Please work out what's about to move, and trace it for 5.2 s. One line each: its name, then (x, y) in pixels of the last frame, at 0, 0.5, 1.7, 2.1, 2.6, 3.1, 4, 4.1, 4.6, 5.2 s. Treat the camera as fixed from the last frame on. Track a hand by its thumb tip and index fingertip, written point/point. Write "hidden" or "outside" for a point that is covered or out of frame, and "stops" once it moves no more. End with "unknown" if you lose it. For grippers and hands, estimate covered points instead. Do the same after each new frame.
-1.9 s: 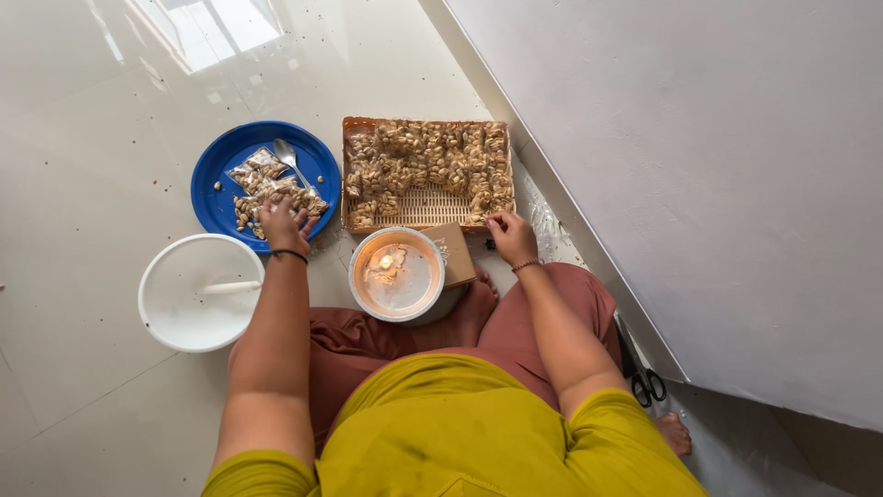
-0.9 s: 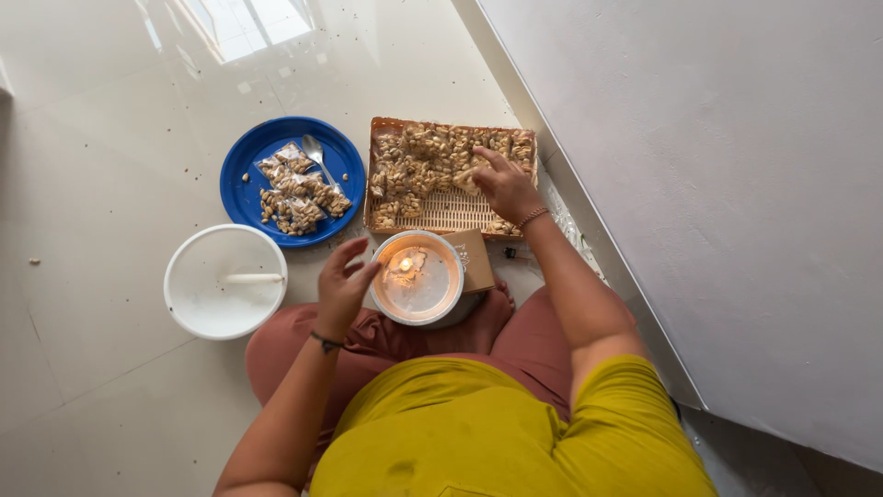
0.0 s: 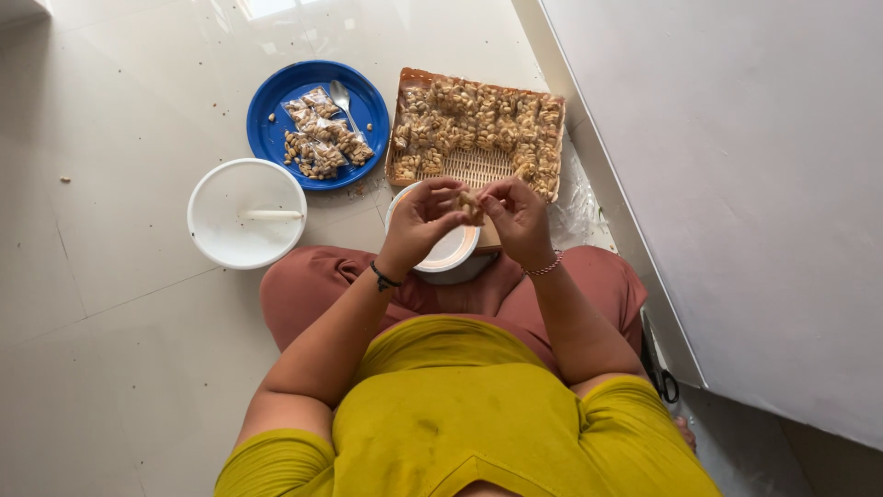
small clear packet of peanuts: (469, 207) (472, 219) (472, 232) (464, 227) (467, 231) (471, 231) (476, 241) (477, 242) (466, 230) (466, 225)
left hand: (467, 216)/(459, 182) (443, 200)/(446, 202) (466, 204)/(466, 202) (454, 203)/(458, 199) (464, 208)/(460, 206) (461, 205)/(456, 202) (458, 214)/(457, 215) (458, 215)/(458, 217) (460, 210)/(448, 217) (455, 206)/(457, 202)
right hand: (482, 195)/(484, 196) (494, 199)/(493, 207) (486, 204)/(484, 202) (486, 205)/(483, 203) (484, 214)/(478, 201) (479, 209)/(480, 201) (489, 212)/(487, 213) (491, 211)/(488, 213) (500, 207)/(486, 186) (481, 204)/(478, 202)

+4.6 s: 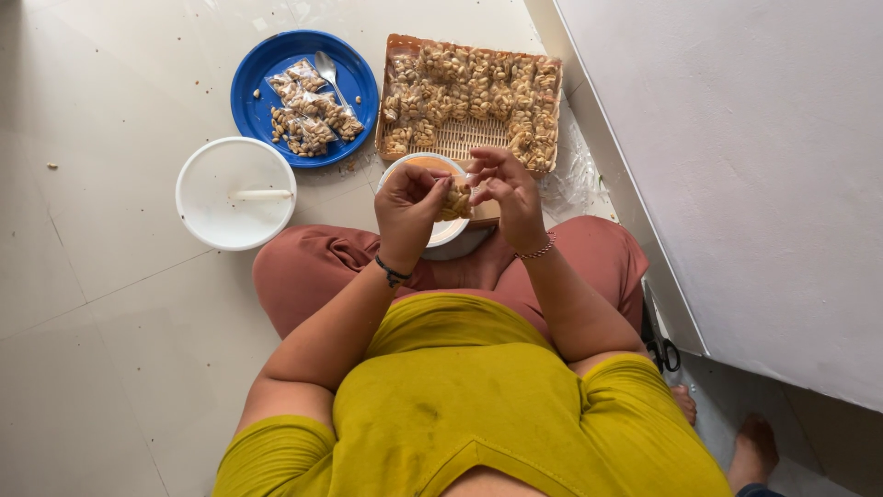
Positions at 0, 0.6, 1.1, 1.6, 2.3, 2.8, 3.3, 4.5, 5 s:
left hand: (447, 180)/(435, 187) (442, 175)/(444, 171) (451, 180)/(449, 172) (446, 179)/(445, 173) (438, 180)/(439, 185) (449, 178)/(440, 183) (438, 179)/(436, 180) (432, 183)/(432, 189) (427, 186)/(427, 190)
right hand: (488, 174)/(473, 153) (469, 172)/(466, 170) (456, 180)/(458, 165) (467, 185)/(465, 175) (470, 183)/(467, 192) (475, 169)/(466, 170) (460, 175)/(461, 182) (451, 174)/(454, 177) (445, 170)/(447, 174)

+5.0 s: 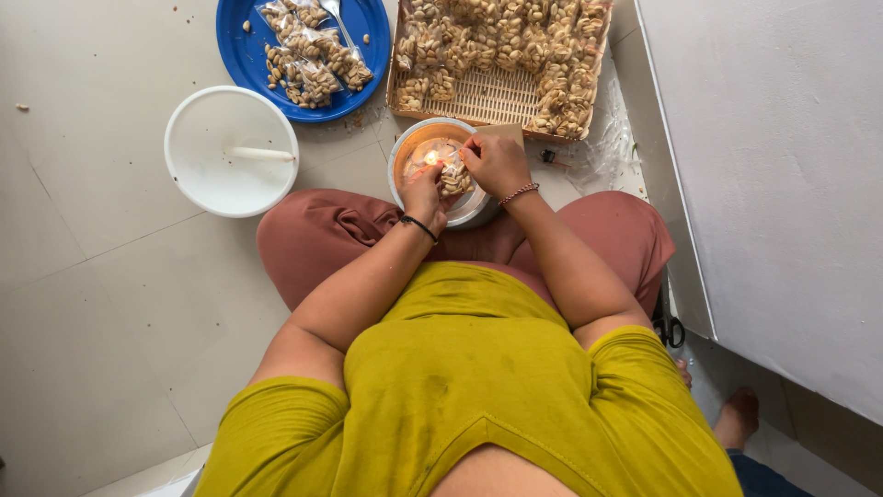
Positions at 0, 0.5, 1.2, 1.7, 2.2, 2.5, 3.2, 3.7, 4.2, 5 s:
small clear packet of peanuts: (453, 175) (451, 177) (445, 179) (445, 183) (444, 186) (444, 187) (444, 182) (452, 173) (467, 186) (458, 213)
left hand: (442, 161)/(441, 166) (438, 164)/(439, 168) (431, 169)/(428, 169) (428, 177)/(425, 177) (429, 182)/(425, 181) (428, 184)/(423, 183) (429, 176)/(426, 172) (435, 163)/(436, 166) (453, 169)/(454, 174) (445, 193)/(451, 188)
right hand: (463, 150)/(465, 153) (459, 152)/(462, 155) (453, 154)/(456, 157) (454, 160)/(456, 163) (453, 164)/(455, 168) (449, 164)/(453, 168) (455, 155)/(457, 162) (468, 150)/(468, 156) (486, 157)/(485, 166) (467, 206)/(468, 201)

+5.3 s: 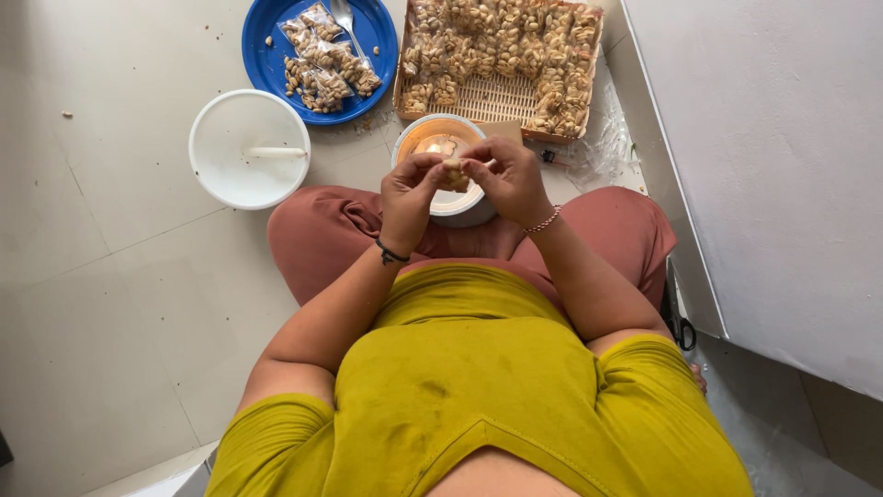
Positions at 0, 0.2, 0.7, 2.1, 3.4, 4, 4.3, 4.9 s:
small clear packet of peanuts: (454, 177) (459, 163) (444, 157) (337, 70) stops
small clear packet of peanuts: hidden hidden hidden hidden (488, 131) (479, 155) (492, 160) (484, 170)
left hand: (444, 164)/(444, 154) (437, 157)/(438, 150) (437, 157)/(435, 129) (356, 96)/(365, 93) (477, 159)/(450, 82) (485, 165)/(486, 134) (486, 159)/(489, 144) (482, 154)/(483, 149)
right hand: (463, 160)/(464, 156) (450, 177)/(460, 161) (458, 168)/(459, 141) (536, 94)/(536, 87) (508, 137)/(510, 131) (496, 161)/(502, 147) (507, 154)/(508, 157) (487, 157)/(492, 145)

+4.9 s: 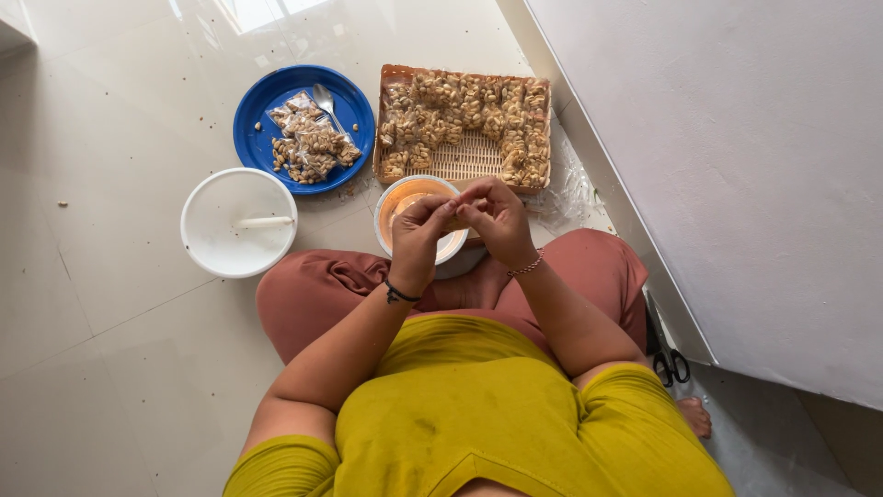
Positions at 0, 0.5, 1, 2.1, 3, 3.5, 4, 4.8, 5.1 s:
small clear packet of peanuts: (457, 217) (460, 225) (460, 225) (459, 234) (449, 223) stops
left hand: (454, 203)/(455, 198) (445, 203)/(447, 199) (442, 205)/(444, 202) (442, 213)/(447, 208) (443, 209)/(436, 213) (443, 213)/(449, 202) (439, 207)/(441, 210) (435, 223)/(436, 224) (433, 221)/(432, 222)
right hand: (458, 205)/(461, 194) (466, 201)/(473, 199) (465, 204)/(479, 207) (465, 214)/(464, 211) (462, 203)/(462, 202) (460, 205)/(458, 205) stops

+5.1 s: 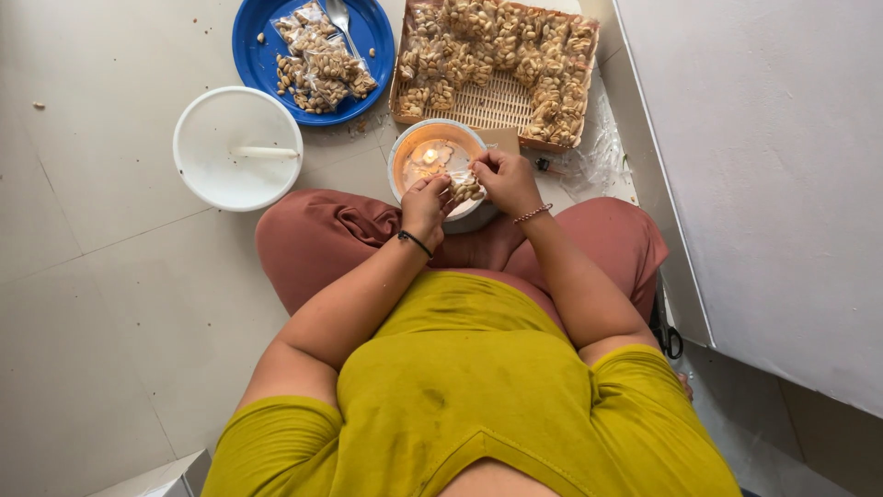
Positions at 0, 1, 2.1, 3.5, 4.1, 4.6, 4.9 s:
small clear packet of peanuts: (465, 186) (453, 167) (442, 171) (447, 170) (453, 166) (460, 179) (462, 193)
left hand: (449, 176)/(447, 176) (438, 162)/(435, 168) (429, 175)/(424, 175) (431, 167)/(430, 170) (438, 162)/(435, 169) (442, 169)/(440, 177) (447, 179)/(447, 179)
right hand: (474, 164)/(473, 166) (459, 142)/(461, 144) (448, 151)/(449, 151) (457, 148)/(472, 146) (463, 146)/(480, 146) (469, 158)/(487, 161) (472, 173)/(489, 180)

